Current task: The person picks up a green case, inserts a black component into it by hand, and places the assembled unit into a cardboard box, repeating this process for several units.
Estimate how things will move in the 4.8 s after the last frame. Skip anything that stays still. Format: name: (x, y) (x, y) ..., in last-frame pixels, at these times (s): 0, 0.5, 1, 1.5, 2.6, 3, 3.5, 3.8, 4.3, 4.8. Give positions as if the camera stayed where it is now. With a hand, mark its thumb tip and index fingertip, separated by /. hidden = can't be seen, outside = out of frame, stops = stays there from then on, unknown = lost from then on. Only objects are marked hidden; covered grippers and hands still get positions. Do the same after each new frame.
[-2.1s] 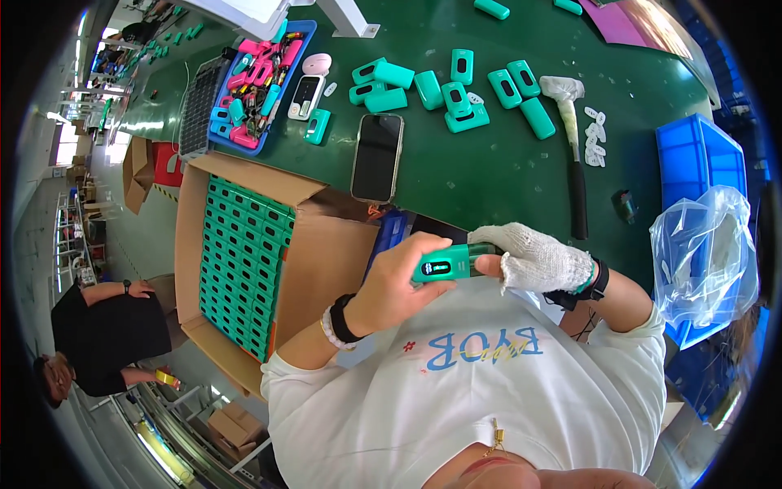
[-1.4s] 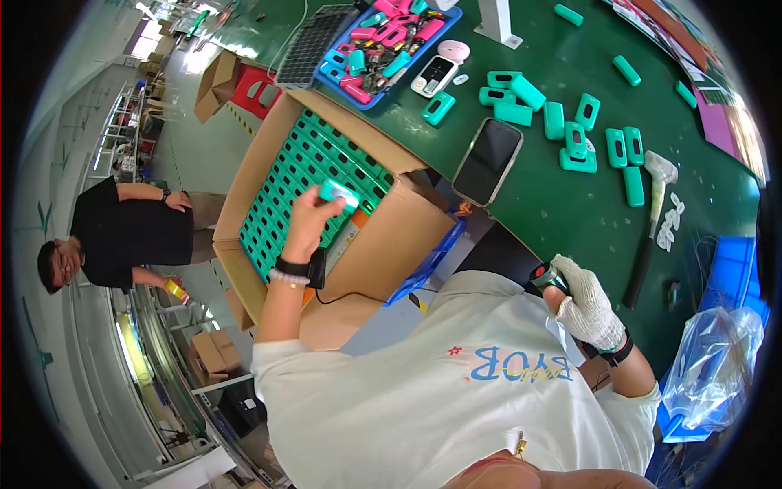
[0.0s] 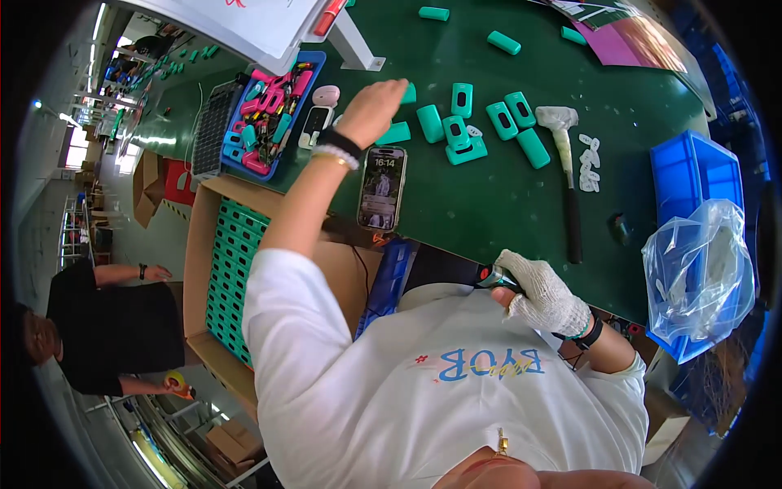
black component with red tip: (496, 278) (459, 273) (471, 283) (450, 292) (478, 269) (500, 270) (455, 276) (459, 296) (460, 286) (457, 271)
green case: (402, 94) (429, 276) (442, 293) (404, 295) hidden hidden hidden hidden hidden hidden
green case: (392, 133) (392, 133) (392, 133) (392, 133) (392, 133) (394, 132) (417, 282) (432, 303) (421, 284) (279, 308)
left hand: (392, 107)/(404, 86) (437, 291)/(438, 260) (449, 311)/(440, 272) (400, 307)/(389, 280) (292, 211)/(279, 217) (398, 130)/(394, 118) (426, 284)/(415, 263) (439, 307)/(434, 282) (432, 308)/(420, 278) (282, 305)/(279, 307)
right hand: (497, 292)/(499, 272) (468, 291)/(475, 259) (466, 300)/(466, 281) (444, 306)/(437, 290) (488, 283)/(480, 265) (505, 287)/(502, 265) (459, 291)/(463, 264) (458, 317)/(462, 296) (447, 309)/(442, 292) (462, 283)/(459, 263)

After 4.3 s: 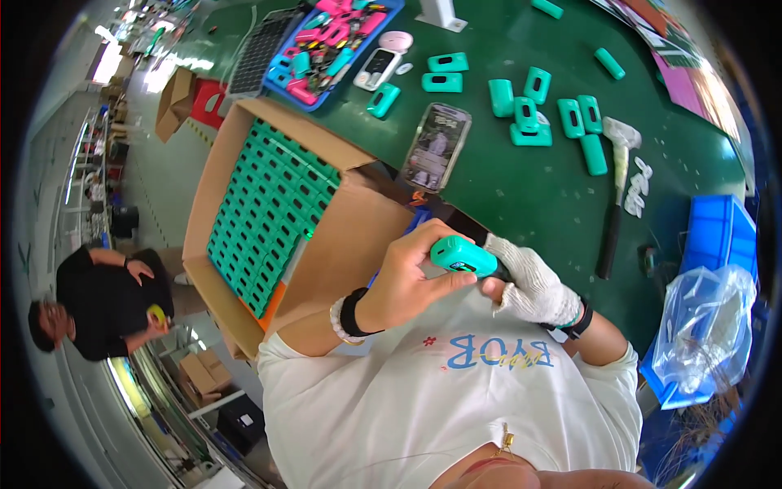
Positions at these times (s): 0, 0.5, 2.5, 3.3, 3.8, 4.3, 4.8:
black component with red tip: (500, 269) (500, 253) (490, 288) (527, 269) (535, 275) (660, 232) (649, 208)
green case: (463, 257) (289, 248) hidden hidden hidden hidden hidden
green case: (501, 98) (501, 98) (465, 285) (494, 263) (508, 269) (485, 235) (489, 246)
left hand: (469, 284)/(464, 250) (294, 244)/(290, 246) (467, 301)/(472, 274) (500, 290)/(508, 242) (509, 291)/(513, 255) (483, 250)/(473, 224) (491, 268)/(492, 238)
right hand: (483, 289)/(480, 271) (502, 267)/(503, 245) (493, 312)/(497, 286) (532, 261)/(508, 268) (517, 289)/(514, 257) (651, 227)/(655, 221) (642, 211)/(650, 204)

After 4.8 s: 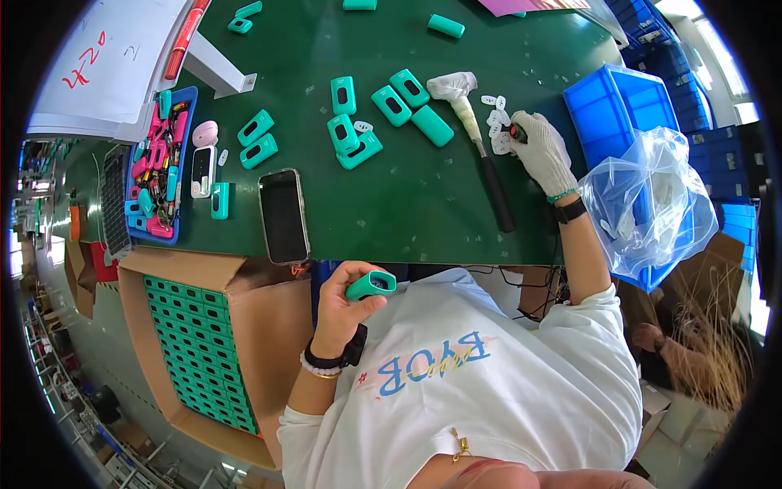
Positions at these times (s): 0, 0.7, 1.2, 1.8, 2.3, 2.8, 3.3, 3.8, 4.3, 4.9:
black component with red tip: (518, 133) (448, 266) (427, 295) (417, 315) (439, 265) (435, 261) (447, 252) (539, 1) (535, 24) (471, 43)
green case: (370, 286) (401, 262) (392, 266) (384, 273) (198, 363) (254, 375) hidden hidden hidden hidden
green case: hidden hidden hidden (520, 16) (520, 16) (520, 16) (520, 16) (527, 22) (531, 26) (472, 49)
green case: (359, 4) (359, 4) (359, 4) (359, 4) (359, 4) (359, 4) (359, 4) (359, 4) (394, 10) outside
small translucent white insert: (506, 132) (417, 269) (403, 265) hidden hidden hidden hidden hidden hidden hidden
left hand: (386, 301)/(373, 272) (411, 272)/(401, 252) (401, 274)/(390, 256) (387, 281)/(379, 265) (208, 358)/(193, 355) (266, 377)/(263, 379) (210, 325)/(208, 340) (365, 108)/(334, 100) (386, 14)/(371, 1) (370, 3)/(353, 3)
right hand: (513, 141)/(518, 129) (451, 272)/(443, 253) (435, 293)/(412, 270) (428, 313)/(392, 285) (434, 271)/(422, 249) (427, 267)/(422, 246) (439, 257)/(440, 237) (527, 0)/(536, 3) (529, 26)/(538, 24) (473, 57)/(474, 47)

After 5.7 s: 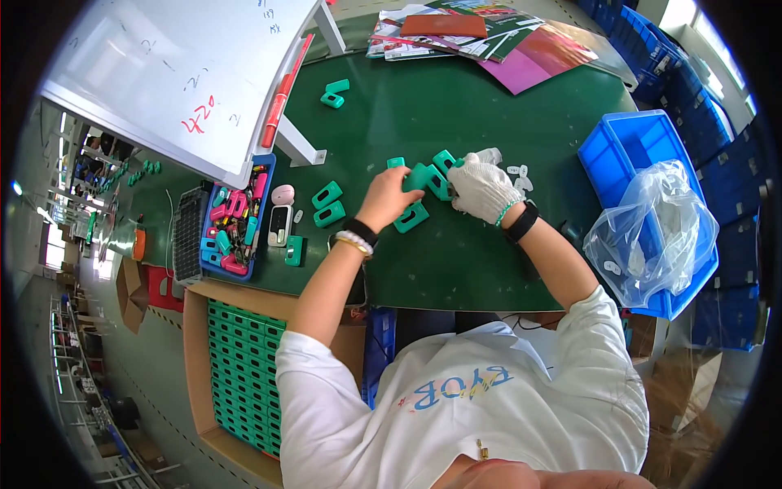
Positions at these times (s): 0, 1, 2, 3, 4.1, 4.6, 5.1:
black component with red tip: (453, 189) (520, 196) (518, 274) (509, 241) (447, 342) (433, 355) (436, 338)
green case: (417, 178) (426, 198) stops
green case: (332, 100) (327, 101) (366, 191) stops
green case: (337, 87) (343, 91) (383, 180) stops
green case: (400, 205) (400, 205) (400, 205) (435, 280) (415, 332) (398, 360) (407, 332)
left hand: (422, 190)/(408, 175) (352, 91)/(337, 85) (407, 208)/(381, 206) (441, 293)/(431, 267) (421, 343)/(412, 312) (413, 368)/(394, 345) (300, 394)/(294, 392)
right hand: (459, 200)/(462, 183) (513, 201)/(514, 175) (519, 282)/(518, 253) (505, 253)/(514, 234) (442, 326)/(453, 359) (425, 368)/(428, 356) (423, 348)/(437, 336)

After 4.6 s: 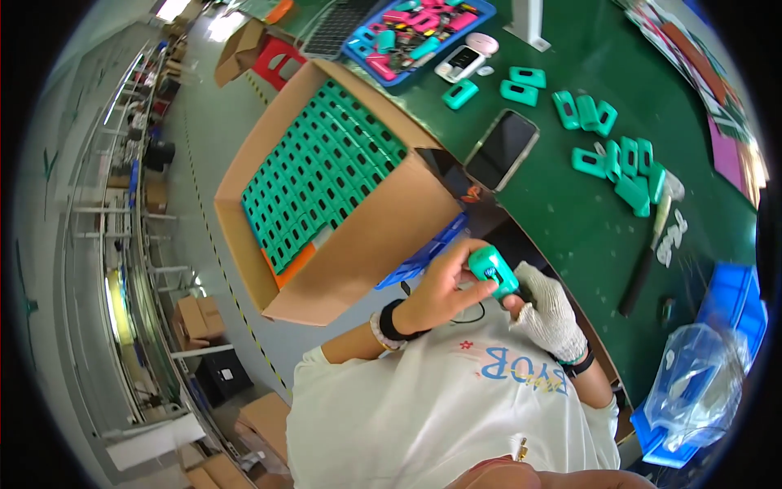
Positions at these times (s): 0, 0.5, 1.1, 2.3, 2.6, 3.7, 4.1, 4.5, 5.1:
black component with red tip: (518, 293) (525, 281) (515, 271) (523, 275) (520, 275) (476, 301) (510, 265) (518, 257) (540, 259)
green case: (492, 271) (510, 253) (501, 243) (509, 246) (507, 246) (389, 253) (297, 237) (327, 243) hidden
left hand: (492, 289)/(493, 252) (353, 224)/(349, 217) (380, 223)/(368, 202) (352, 238)/(338, 222) (347, 234)/(335, 227) (391, 271)/(387, 242) (305, 245)/(304, 224) (328, 260)/(328, 247) (394, 188)/(378, 180)
right hand: (503, 299)/(511, 291) (510, 278)/(523, 278) (501, 263)/(518, 274) (509, 267)/(522, 275) (507, 267)/(519, 276) (475, 312)/(482, 297) (507, 278)/(517, 256) (515, 265)/(528, 243) (531, 271)/(541, 265)

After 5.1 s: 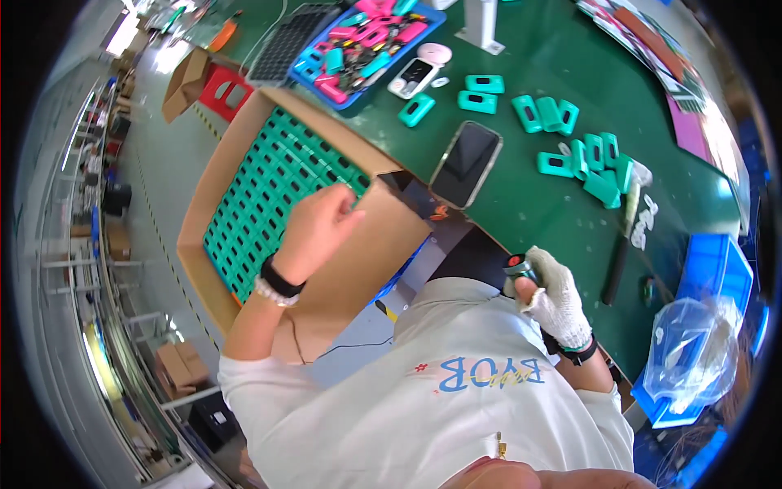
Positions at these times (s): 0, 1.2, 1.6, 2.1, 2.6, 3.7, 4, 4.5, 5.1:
black component with red tip: (519, 269) (578, 256) (555, 294) (520, 290) (517, 275) (532, 291) (560, 286) (540, 296) (511, 291)
green case: (484, 83) (569, 233) (544, 288) (504, 274) (264, 285) hidden hidden hidden hidden
green case: (477, 101) (477, 101) (477, 101) (477, 101) (477, 101) (478, 101) (496, 112) (502, 291) (486, 279)
left hand: (360, 217)/(342, 211) (546, 248)/(574, 215) (517, 305)/(552, 270) (492, 300)/(497, 264) (266, 267)/(260, 269) (471, 113)/(461, 102) (488, 130)/(490, 105) (490, 305)/(517, 271) (481, 300)/(486, 262)
right hand: (513, 283)/(521, 274) (579, 279)/(594, 249) (549, 308)/(542, 273) (502, 309)/(500, 281) (514, 284)/(516, 273) (518, 302)/(532, 281) (551, 297)/(568, 281) (532, 310)/(541, 289) (490, 309)/(488, 281)

